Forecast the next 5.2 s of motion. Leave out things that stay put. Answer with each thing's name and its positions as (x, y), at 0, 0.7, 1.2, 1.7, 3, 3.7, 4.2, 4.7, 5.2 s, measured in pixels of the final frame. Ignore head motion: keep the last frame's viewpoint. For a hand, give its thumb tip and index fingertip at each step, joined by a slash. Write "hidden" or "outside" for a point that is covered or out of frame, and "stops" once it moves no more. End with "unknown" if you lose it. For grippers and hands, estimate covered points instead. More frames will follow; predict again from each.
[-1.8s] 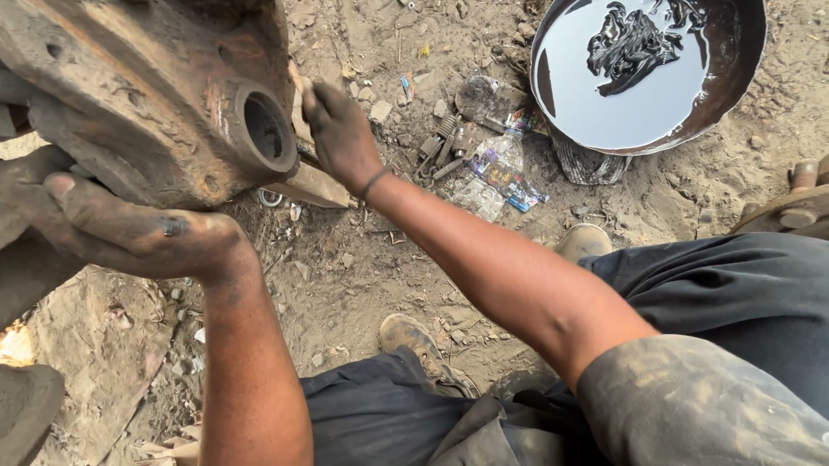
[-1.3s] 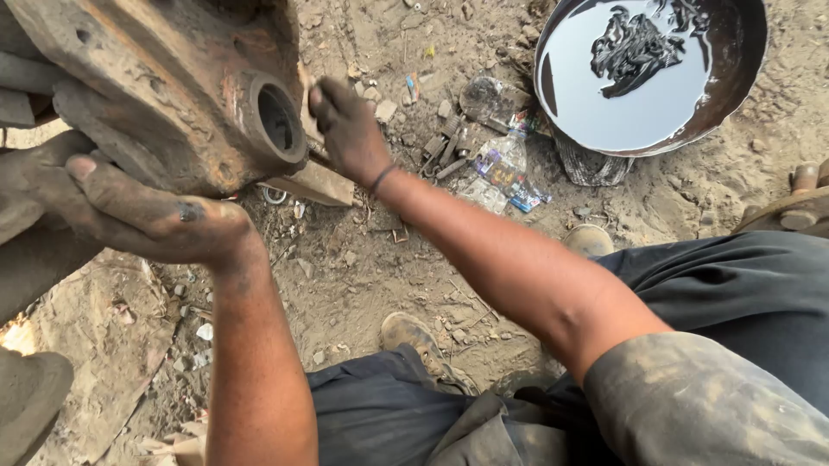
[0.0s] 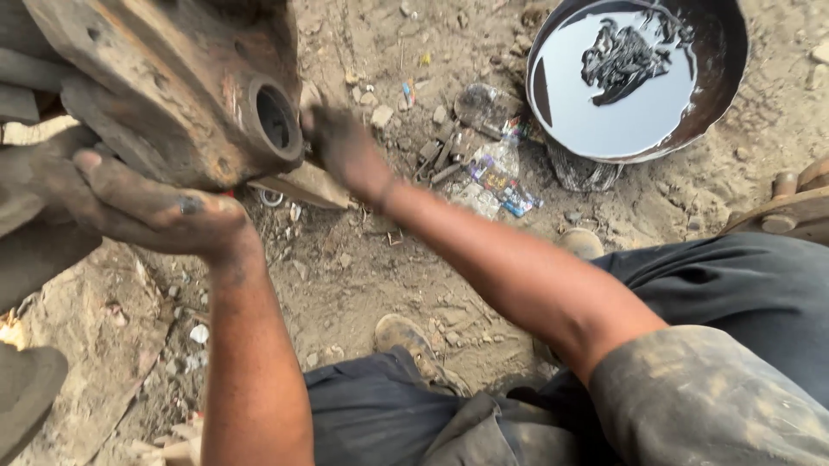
thin metal scraper blade: (312, 141) (315, 133) (322, 141) (328, 148) hidden hidden hidden (316, 171) (334, 53)
left hand: (187, 199)/(98, 167) (193, 195)/(97, 151) (190, 197)/(104, 143) (171, 193)/(85, 152) (173, 195)/(82, 148) (166, 194)/(90, 148) (182, 198)/(84, 151) (137, 182)/(85, 137) (114, 133)/(141, 117)
right hand: (308, 113)/(306, 128) (326, 138)/(324, 133) (328, 125)/(320, 125) (338, 153)/(337, 155) (324, 130)/(330, 148) (332, 106)/(333, 126) (320, 131)/(324, 149) (329, 178)/(346, 191) (361, 62)/(363, 71)

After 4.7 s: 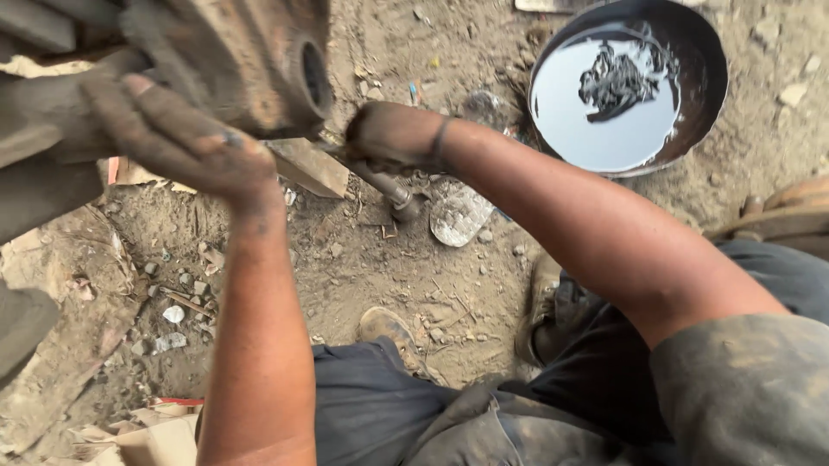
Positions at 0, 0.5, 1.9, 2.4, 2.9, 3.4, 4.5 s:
thin metal scraper blade: (330, 146) (365, 32) (329, 86) (330, 87) (314, 53) (313, 37) (299, 4)
left hand: (164, 125)/(117, 74) (149, 72)/(176, 62) (182, 160)/(87, 102) (187, 142)/(104, 91) (164, 137)/(91, 102) (179, 151)/(95, 101) (148, 75)/(179, 70)
right hand: (342, 154)/(357, 170) (389, 43)/(389, 53) (351, 94)/(333, 82) (351, 94)/(352, 119) (330, 62)/(337, 93) (321, 36)/(344, 86) (308, 4)/(336, 64)

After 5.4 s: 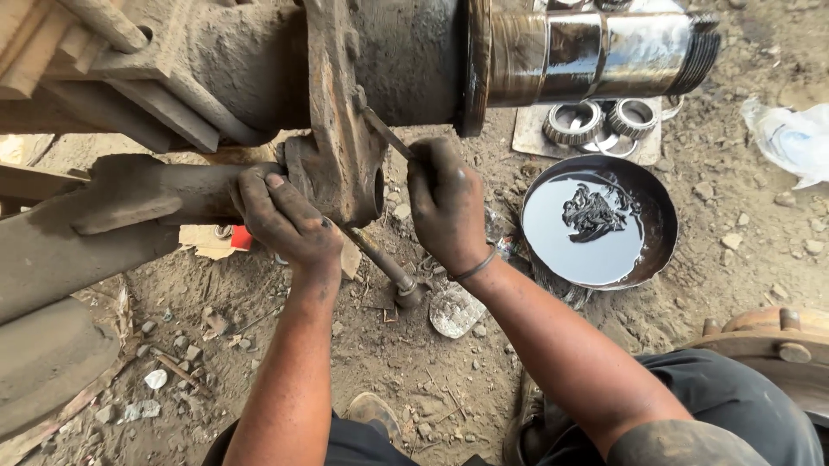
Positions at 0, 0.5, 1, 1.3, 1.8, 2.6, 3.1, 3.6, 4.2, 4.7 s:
thin metal scraper blade: (386, 132) (366, 99) (357, 65) (369, 142) (368, 130) (363, 115) (350, 50) outside (353, 58) (354, 78)
left hand: (271, 177)/(285, 181) (273, 176)/(290, 183) (274, 176)/(291, 181) (278, 170)/(291, 172) (282, 171)/(281, 151) (341, 146)/(304, 100) (337, 149)/(303, 105) stops
right hand: (414, 164)/(411, 158) (400, 144)/(378, 106) (392, 131)/(373, 82) (388, 192)/(372, 149) (394, 171)/(373, 131) (392, 165)/(375, 115) (372, 93)/(352, 50) (373, 13)/outside (372, 89)/(357, 56) (376, 128)/(365, 91)

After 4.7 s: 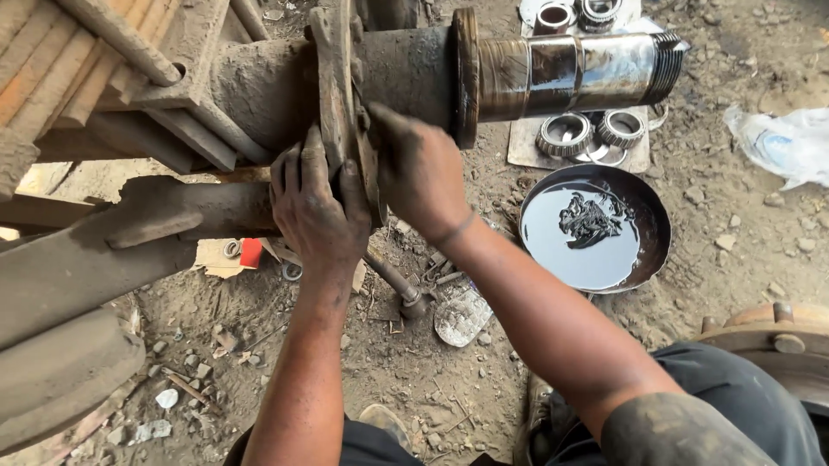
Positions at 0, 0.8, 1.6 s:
thin metal scraper blade: (360, 100) (362, 111) (367, 117)
right hand: (380, 144)/(370, 111) (368, 134)/(363, 136) (378, 140)/(369, 131)

